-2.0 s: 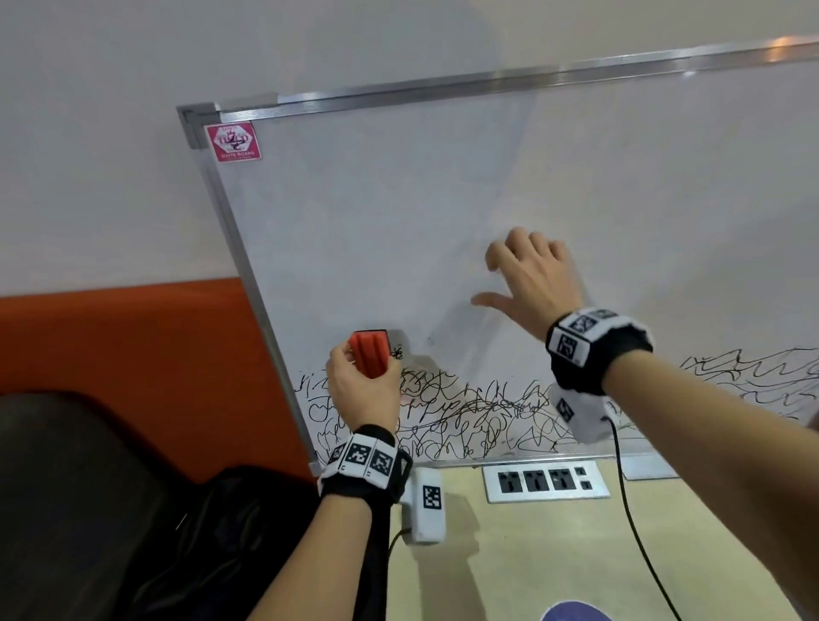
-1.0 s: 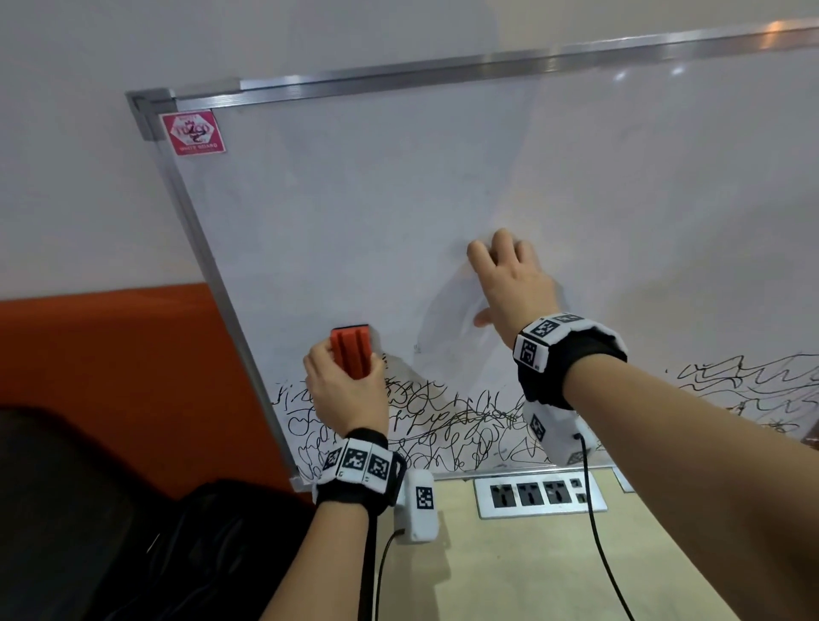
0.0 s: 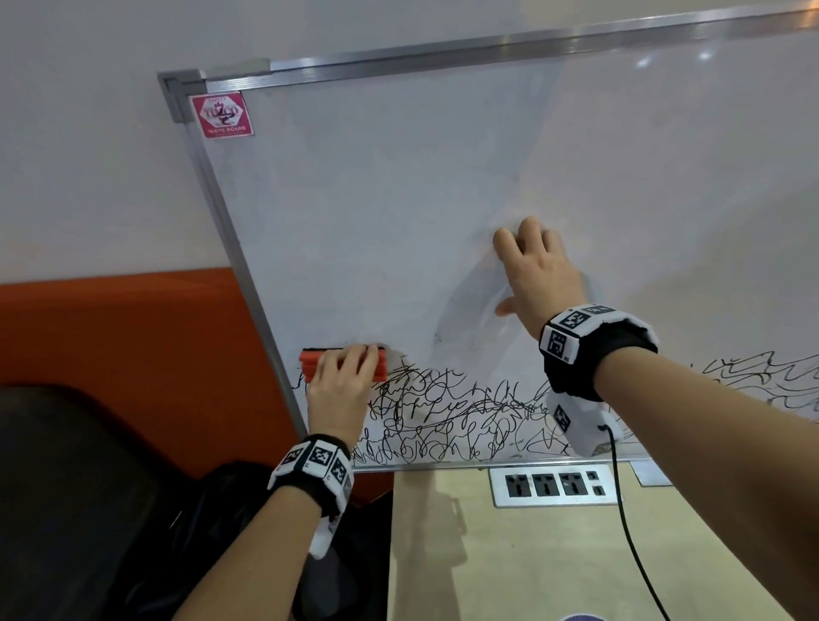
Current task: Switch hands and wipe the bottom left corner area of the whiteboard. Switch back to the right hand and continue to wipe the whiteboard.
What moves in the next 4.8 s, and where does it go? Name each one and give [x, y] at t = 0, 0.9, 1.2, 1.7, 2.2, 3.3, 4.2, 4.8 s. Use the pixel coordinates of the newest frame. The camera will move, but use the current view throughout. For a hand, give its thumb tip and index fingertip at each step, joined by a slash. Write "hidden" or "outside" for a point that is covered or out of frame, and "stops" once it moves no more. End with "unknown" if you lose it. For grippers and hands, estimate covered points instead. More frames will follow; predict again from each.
orange whiteboard eraser: [343, 364] [328, 363] [299, 390] [304, 388] [317, 400] [343, 370] [358, 402] [359, 327]
left hand: [354, 393]/[361, 355] [347, 370]/[318, 356] [325, 387]/[287, 386] [330, 384]/[294, 386] [342, 391]/[305, 394] [367, 381]/[332, 365] [368, 381]/[340, 397] [255, 354]/[252, 353]
right hand: [509, 318]/[504, 251] [512, 318]/[507, 257] [513, 317]/[507, 260] [508, 316]/[507, 259] [507, 318]/[503, 262] [512, 320]/[505, 262] [380, 453]/[376, 392] [376, 346]/[355, 311]

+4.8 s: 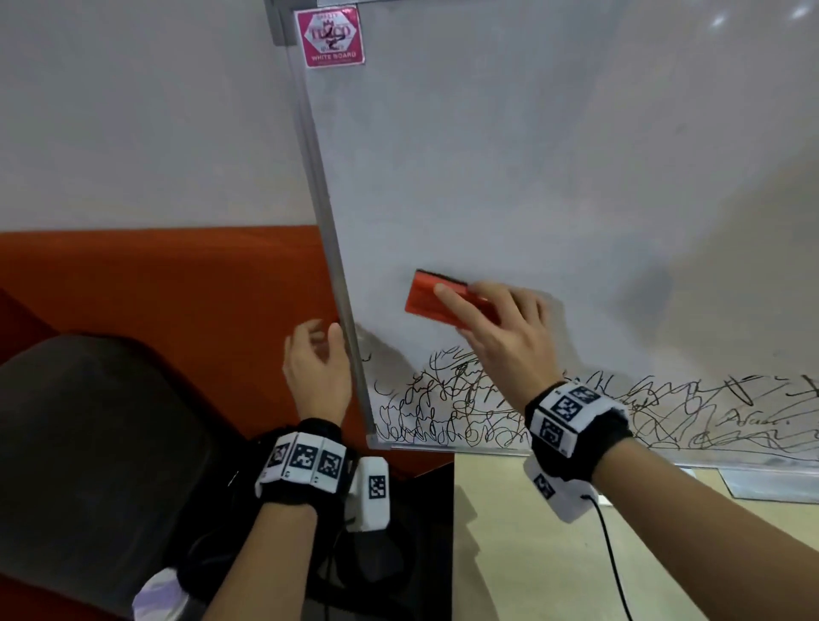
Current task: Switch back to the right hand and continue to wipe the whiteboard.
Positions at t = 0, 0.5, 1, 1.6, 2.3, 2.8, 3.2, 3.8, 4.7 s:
orange whiteboard eraser: [450, 301] [392, 348] [409, 357] [443, 331] [464, 356] [465, 370] [484, 344] [506, 350] [511, 351]
left hand: [332, 322]/[327, 320] [341, 319]/[344, 320] [340, 321]/[343, 321] [340, 339]/[346, 328] [358, 354]/[348, 336] [352, 357]/[342, 325] stops
right hand: [465, 323]/[450, 283] [399, 361]/[369, 346] [421, 369]/[384, 351] [457, 347]/[418, 325] [477, 365]/[440, 348] [481, 381]/[439, 364] [497, 364]/[459, 341] [517, 362]/[481, 343] [522, 363]/[486, 344]

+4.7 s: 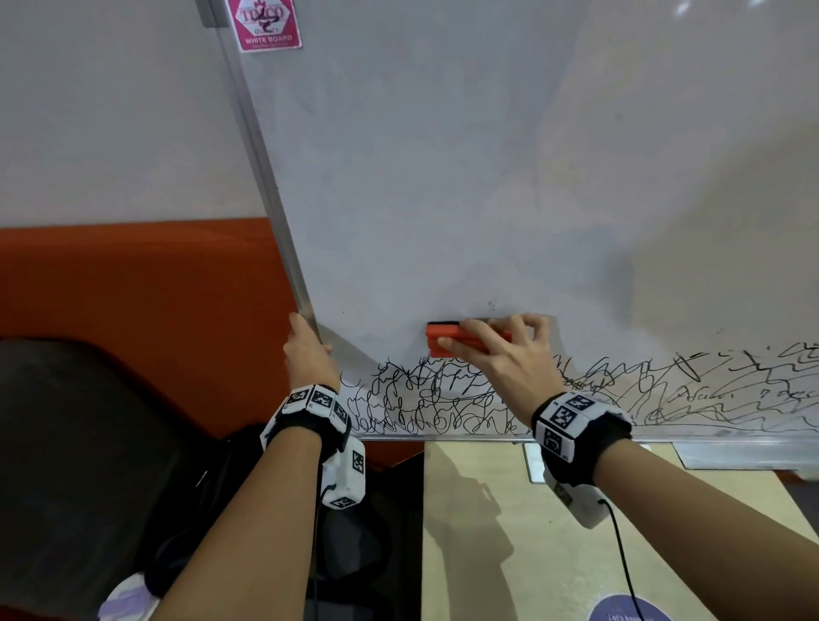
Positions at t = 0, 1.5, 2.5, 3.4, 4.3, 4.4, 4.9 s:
orange whiteboard eraser: [471, 339] [493, 330] [488, 299] [498, 349] [365, 377] [365, 387] [407, 376]
left hand: [313, 347]/[300, 316] [313, 348]/[303, 318] [313, 350]/[302, 320] [315, 345]/[303, 317] [317, 353]/[314, 336] [318, 351]/[313, 334] [319, 349]/[313, 328]
right hand: [482, 350]/[446, 333] [505, 338]/[474, 316] [504, 314]/[477, 288] [517, 366]/[475, 342] [367, 380]/[351, 376] [368, 394]/[357, 389] [423, 386]/[385, 371]

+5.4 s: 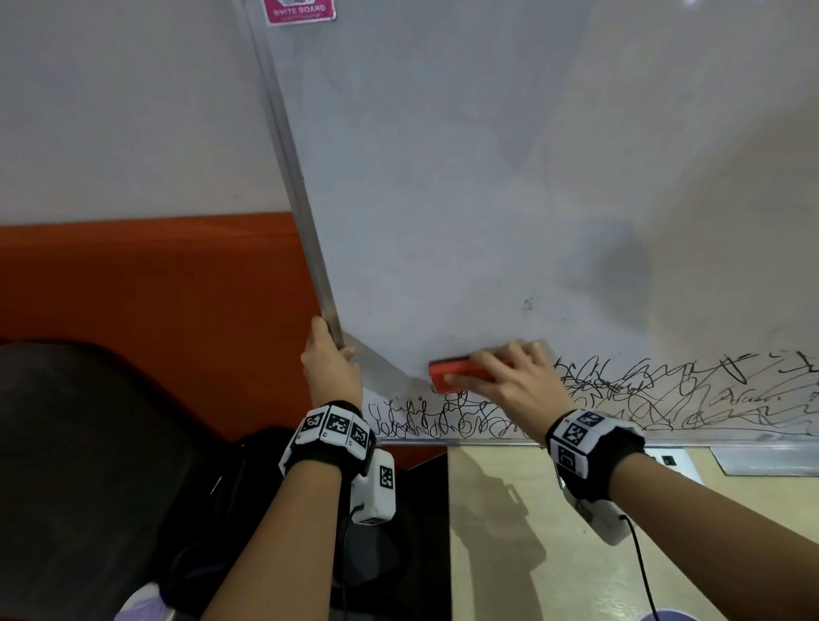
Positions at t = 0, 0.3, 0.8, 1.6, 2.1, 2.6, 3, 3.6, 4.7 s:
orange whiteboard eraser: [471, 373] [483, 388] [457, 367] [447, 381] [513, 353] [545, 381] [529, 383] [561, 390] [599, 378]
left hand: [336, 355]/[334, 330] [334, 356]/[334, 331] [336, 358]/[334, 331] [338, 354]/[334, 329] [342, 356]/[329, 329] [483, 373]/[465, 300] [474, 373]/[462, 301] stops
right hand: [489, 379]/[448, 367] [504, 393]/[457, 387] [477, 373]/[437, 359] [466, 391]/[427, 382] [542, 365]/[497, 348] [559, 394]/[522, 375] [539, 391]/[508, 379] [572, 395]/[539, 387] [613, 391]/[584, 372]

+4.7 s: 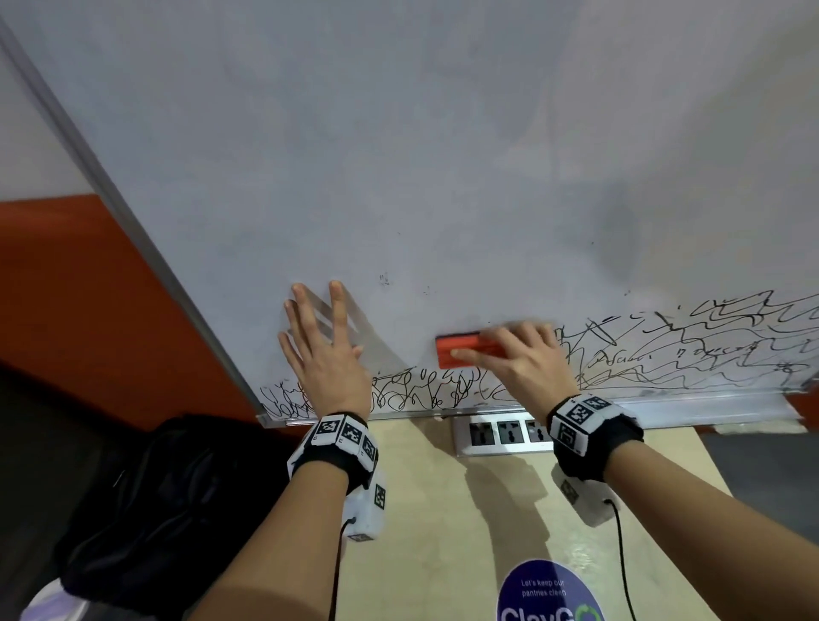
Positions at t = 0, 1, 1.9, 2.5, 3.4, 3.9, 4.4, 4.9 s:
orange whiteboard eraser: [477, 348] [472, 308] [537, 346] [540, 329] [530, 347] [628, 348] [576, 333] [564, 369]
left hand: [357, 350]/[327, 283] [414, 347]/[375, 273] [477, 341]/[455, 233] [477, 339]/[454, 236] [477, 340]/[459, 238] stops
right hand: [493, 359]/[459, 343] [479, 318]/[453, 299] [554, 355]/[519, 337] [553, 342]/[525, 325] [541, 354]/[517, 341] [619, 368]/[637, 332] [592, 338]/[569, 323] [583, 377]/[547, 363]

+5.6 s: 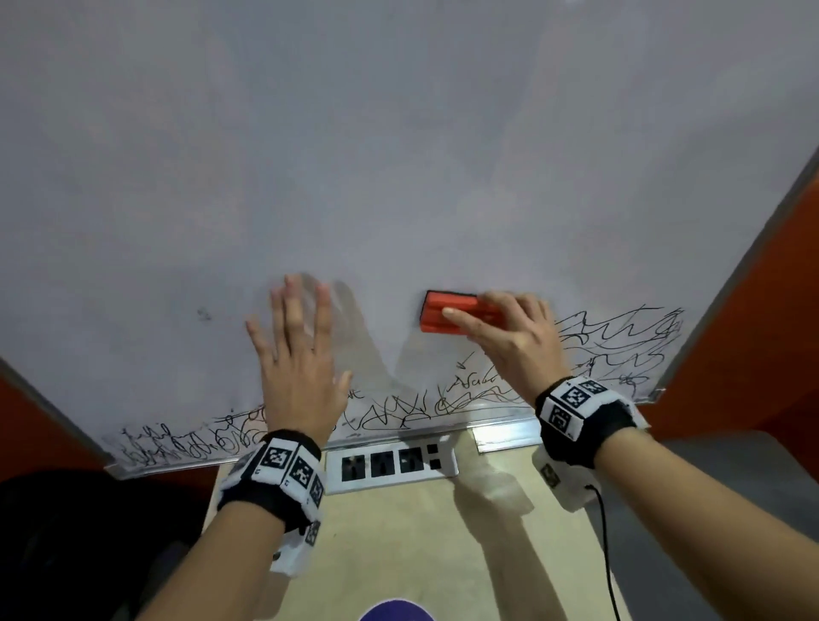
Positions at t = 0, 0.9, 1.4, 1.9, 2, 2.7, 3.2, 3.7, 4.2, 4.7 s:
orange whiteboard eraser: [465, 312] [510, 310] [539, 348] [550, 345] [553, 337] [622, 316] [636, 318] [604, 302] [636, 324] [678, 320]
left hand: [353, 375]/[317, 281] [400, 374]/[408, 266] [384, 359]/[402, 267] [372, 335]/[399, 266] [371, 336]/[397, 267] [483, 357]/[506, 259] [477, 349]/[513, 260] [491, 357]/[509, 261] [507, 351]/[538, 243] [504, 344]/[545, 242]
right hand: [478, 326]/[454, 304] [528, 319]/[505, 301] [558, 358]/[525, 344] [568, 355]/[538, 337] [572, 345]/[546, 326] [594, 338]/[639, 303] [612, 340]/[651, 306] [593, 323]/[618, 286] [632, 344]/[648, 311] [647, 342]/[696, 306]

